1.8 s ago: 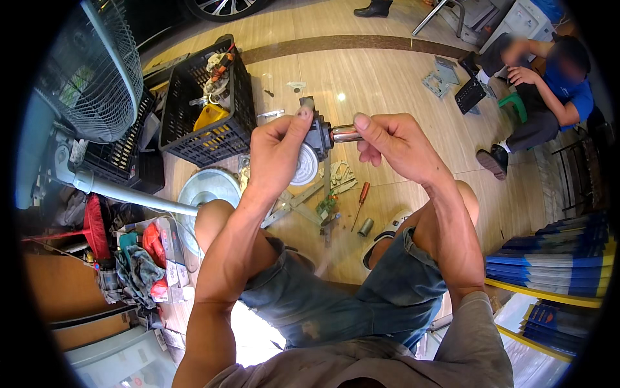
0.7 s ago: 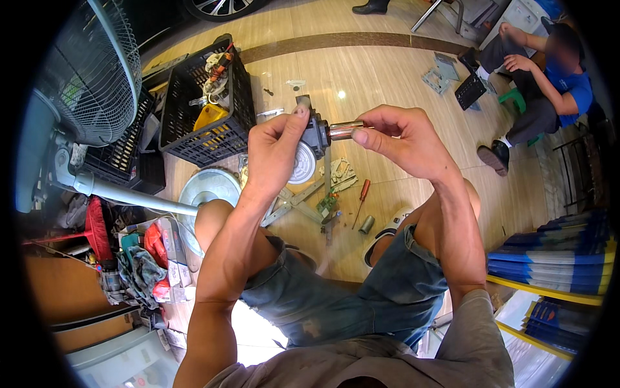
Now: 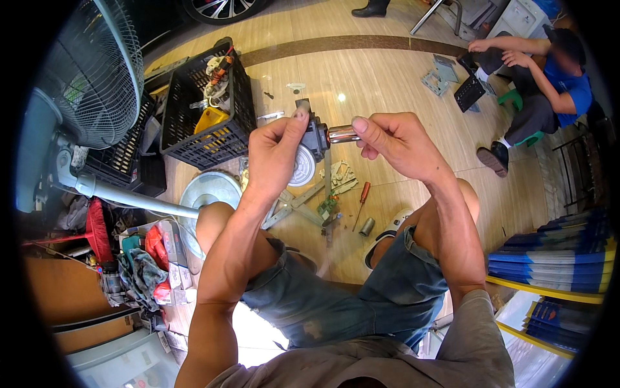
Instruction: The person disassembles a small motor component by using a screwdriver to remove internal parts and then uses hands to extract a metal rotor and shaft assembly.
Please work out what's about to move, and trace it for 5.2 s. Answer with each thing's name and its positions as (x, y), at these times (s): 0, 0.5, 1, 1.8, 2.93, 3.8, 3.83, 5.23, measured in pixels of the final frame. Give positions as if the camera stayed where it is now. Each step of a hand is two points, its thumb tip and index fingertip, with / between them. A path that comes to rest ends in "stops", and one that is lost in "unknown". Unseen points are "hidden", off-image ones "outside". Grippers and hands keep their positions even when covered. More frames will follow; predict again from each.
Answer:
black gear motor with metal rotor: (316, 140) (313, 139) (313, 139) (308, 143) (317, 144) (314, 132) (311, 132) (303, 158)
left hand: (302, 112)/(313, 135) (301, 112)/(313, 135) (301, 113)/(313, 135) (296, 118)/(303, 142) (306, 121)/(318, 142) (310, 108)/(321, 127) (305, 104)/(317, 122) (298, 134)/(309, 149)
right hand: (356, 126)/(362, 146) (355, 146)/(351, 121) (352, 131)/(354, 138) (345, 125)/(354, 148) (343, 120)/(353, 140) (349, 123)/(354, 124) (349, 120)/(354, 117) (316, 135)/(318, 101)

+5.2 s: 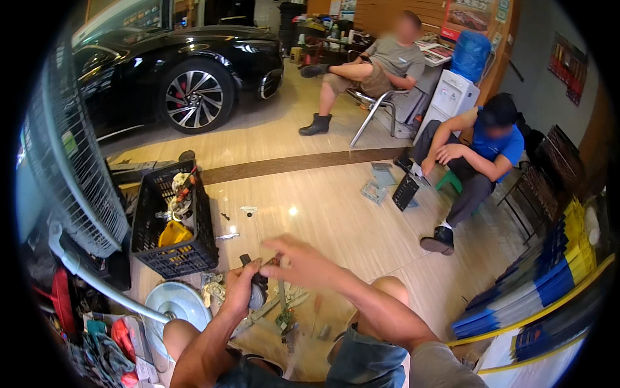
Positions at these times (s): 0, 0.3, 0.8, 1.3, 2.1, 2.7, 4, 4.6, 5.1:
black gear motor with metal rotor: (260, 278) (265, 271) (268, 269) (264, 272) (242, 245) (229, 269) (253, 261) (254, 259) (247, 251)
left hand: (255, 259)/(264, 271) (264, 258)/(266, 267) (273, 258)/(268, 266) (261, 245)/(260, 268) (236, 220)/(244, 241) (216, 245)/(232, 253) (246, 239)/(266, 257) (244, 234)/(248, 238) (216, 226)/(245, 233)
right hand: (268, 262)/(269, 234) (274, 275)/(272, 255) (278, 272)/(278, 263) (266, 273)/(281, 284) outside (223, 265)/(226, 236) (272, 267)/(265, 253) (271, 264)/(266, 248) (265, 258)/(263, 242)

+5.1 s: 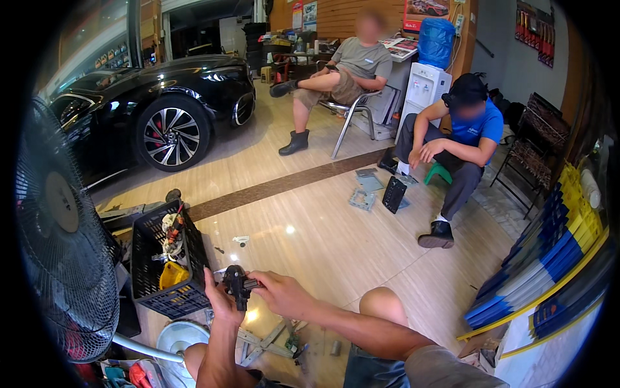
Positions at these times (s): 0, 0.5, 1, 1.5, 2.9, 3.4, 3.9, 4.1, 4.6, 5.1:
black gear motor with metal rotor: (237, 285) (231, 276) (229, 286) (229, 287) (218, 292) (222, 290) (221, 290) (223, 289) stops
left hand: (204, 266)/(234, 268) (202, 263)/(233, 262) (203, 264)/(226, 276) (202, 268)/(225, 277) (192, 273)/(213, 279) (197, 272)/(217, 276) (197, 271)/(217, 277) (198, 270)/(219, 276) (199, 268)/(220, 272) (199, 268)/(220, 271)
right hand: (256, 290)/(251, 275) (262, 290)/(251, 276) (250, 298)/(257, 294) (249, 294)/(252, 282) (242, 295)/(244, 286) (245, 294)/(247, 286) (247, 295)/(246, 284) (250, 298)/(251, 291) (249, 295)/(253, 293) (249, 293)/(255, 293)

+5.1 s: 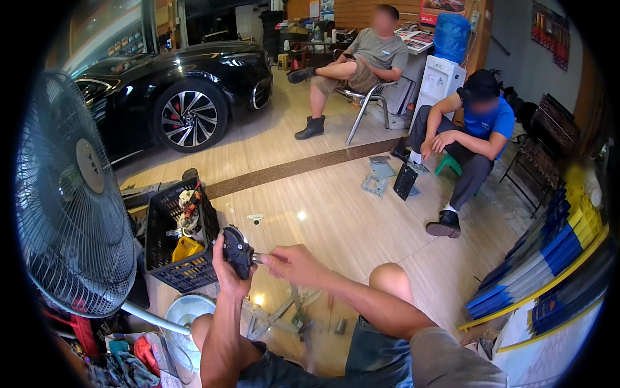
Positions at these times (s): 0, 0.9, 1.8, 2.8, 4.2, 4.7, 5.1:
black gear motor with metal rotor: (239, 252) (244, 264) (248, 254) (243, 252) (237, 250) stops
left hand: (217, 235)/(236, 239) (222, 250)/(240, 250) (226, 235)/(247, 236) (218, 236)/(241, 234) (210, 235)/(235, 234) stops
right hand: (263, 260)/(268, 261) (271, 268)/(267, 264) (276, 253)/(278, 256) (271, 257)/(270, 249) (278, 250)/(277, 247) (277, 248)/(279, 248) (273, 253)/(274, 240)

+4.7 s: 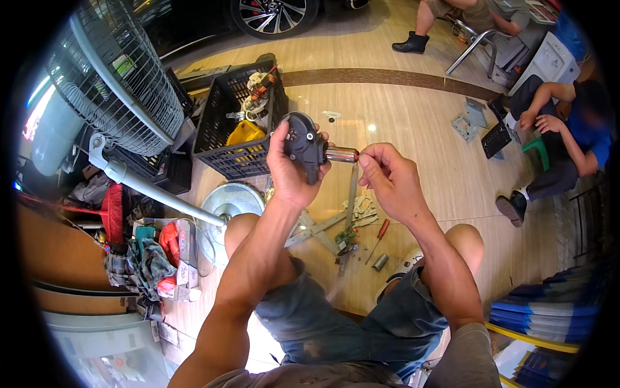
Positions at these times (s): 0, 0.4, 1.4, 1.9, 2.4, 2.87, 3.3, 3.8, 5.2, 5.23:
black gear motor with metal rotor: (310, 148) (309, 148) (313, 152) (307, 152) (330, 151) (331, 149) (326, 152) (313, 156) stops
left hand: (280, 121)/(312, 126) (280, 122)/(312, 128) (286, 123)/(316, 131) (282, 125)/(305, 134) (305, 126)/(330, 134) (306, 124)/(331, 133) (303, 126)/(323, 135) (292, 127)/(315, 135) (291, 129)/(321, 139) (291, 129)/(321, 139)
right hand: (362, 159)/(363, 159) (355, 163)/(359, 147) (351, 167)/(353, 162) (346, 166)/(347, 149) (367, 159)/(363, 153) (365, 160)/(363, 154) (363, 165)/(359, 169) (344, 166)/(343, 164) (341, 171)/(343, 175) (341, 171)/(343, 177)

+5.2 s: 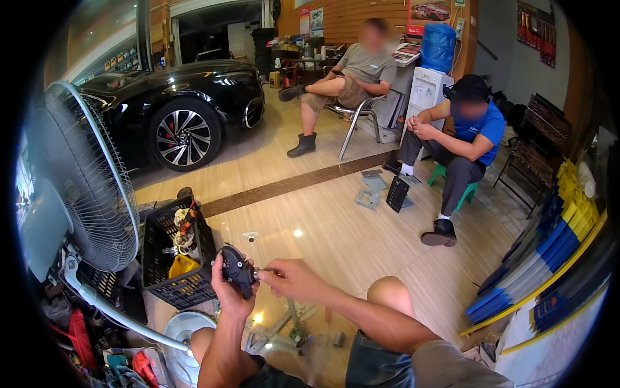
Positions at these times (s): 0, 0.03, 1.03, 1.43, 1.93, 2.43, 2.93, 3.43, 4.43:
left hand: (216, 254)/(240, 256) (216, 254)/(240, 257) (231, 253)/(249, 253) (227, 253)/(246, 253) (218, 249)/(238, 249) (218, 247)/(239, 250) (219, 245)/(238, 250) stops

